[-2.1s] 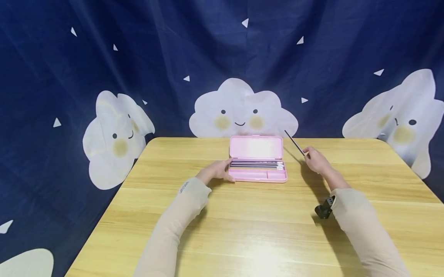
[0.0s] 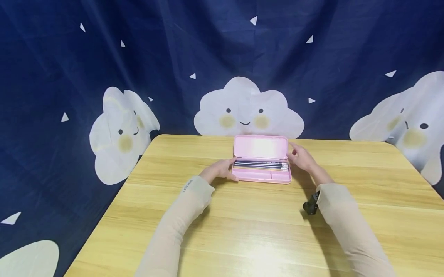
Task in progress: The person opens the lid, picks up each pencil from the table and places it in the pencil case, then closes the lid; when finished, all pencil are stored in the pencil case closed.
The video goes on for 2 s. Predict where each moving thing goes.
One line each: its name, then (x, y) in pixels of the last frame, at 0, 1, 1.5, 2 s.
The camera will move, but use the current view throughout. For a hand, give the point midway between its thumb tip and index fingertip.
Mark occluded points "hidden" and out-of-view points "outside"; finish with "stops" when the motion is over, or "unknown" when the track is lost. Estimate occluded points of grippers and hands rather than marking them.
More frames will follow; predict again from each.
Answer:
pink pencil case: (262, 159) (262, 163) (263, 168) (263, 169)
right hand: (287, 148) (294, 148) (293, 164) (289, 169)

